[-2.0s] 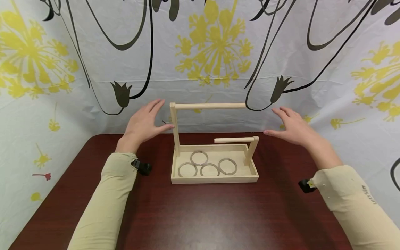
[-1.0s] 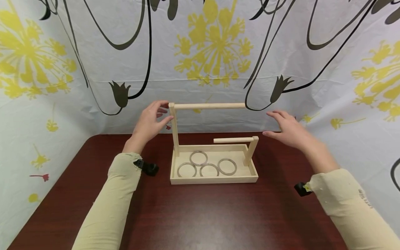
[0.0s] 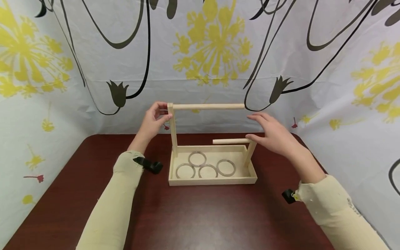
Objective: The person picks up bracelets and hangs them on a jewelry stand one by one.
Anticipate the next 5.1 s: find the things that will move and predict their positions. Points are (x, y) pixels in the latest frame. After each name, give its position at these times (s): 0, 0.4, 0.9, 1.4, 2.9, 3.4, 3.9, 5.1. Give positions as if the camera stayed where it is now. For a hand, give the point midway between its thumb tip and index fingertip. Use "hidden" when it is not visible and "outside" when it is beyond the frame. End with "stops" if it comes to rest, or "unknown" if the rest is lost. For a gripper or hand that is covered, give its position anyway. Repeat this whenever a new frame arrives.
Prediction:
right hand: (251, 126) (238, 128) (210, 133) (198, 142) (197, 149) (204, 147) (204, 151) (196, 159)

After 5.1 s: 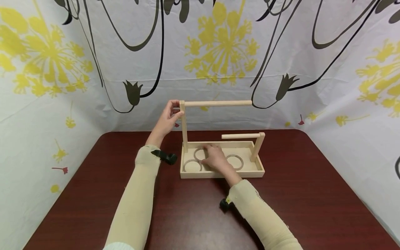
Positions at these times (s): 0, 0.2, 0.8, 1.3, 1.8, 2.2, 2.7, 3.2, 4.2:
translucent pink bangle: (202, 155) (202, 155) (199, 151) (197, 150) (195, 145) (198, 138) (211, 127) (227, 121) (246, 114)
right hand: (205, 154) (206, 154) (202, 148) (199, 149) (198, 144) (201, 138) (215, 127) (230, 120) (249, 113)

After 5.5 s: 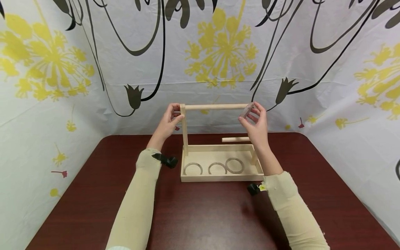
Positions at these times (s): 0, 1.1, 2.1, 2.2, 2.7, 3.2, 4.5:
translucent pink bangle: (248, 110) (239, 110) (230, 111) (229, 111) (228, 111) stops
right hand: (252, 110) (243, 111) (234, 113) (233, 113) (233, 114) (235, 114) (237, 123)

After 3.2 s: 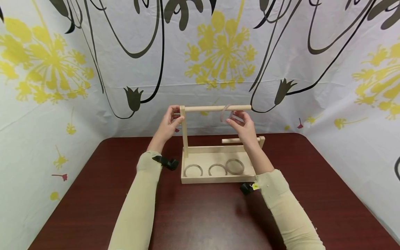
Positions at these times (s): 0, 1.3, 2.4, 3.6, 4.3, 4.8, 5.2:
right hand: (235, 115) (236, 124) (217, 137) (203, 154) (199, 164) (200, 169) (198, 168)

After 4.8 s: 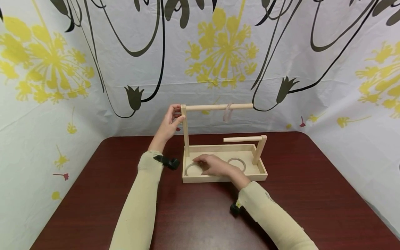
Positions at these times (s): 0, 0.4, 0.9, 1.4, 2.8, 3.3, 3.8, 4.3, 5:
translucent pink bangle: (195, 170) (195, 169) (195, 168) (196, 163) (199, 157) (204, 150) (214, 137) (227, 126) (240, 123)
right hand: (201, 168) (199, 167) (198, 167) (198, 161) (200, 156) (205, 150) (217, 136) (230, 125) (243, 122)

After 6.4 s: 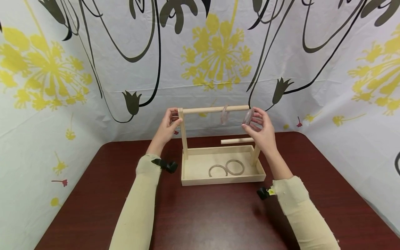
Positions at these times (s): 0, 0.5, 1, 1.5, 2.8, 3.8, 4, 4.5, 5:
translucent pink bangle: (248, 117) (245, 111) (239, 112) stops
right hand: (252, 117) (250, 110) (244, 112) (243, 112) (250, 113) (256, 124) (258, 128) (261, 137) (263, 139)

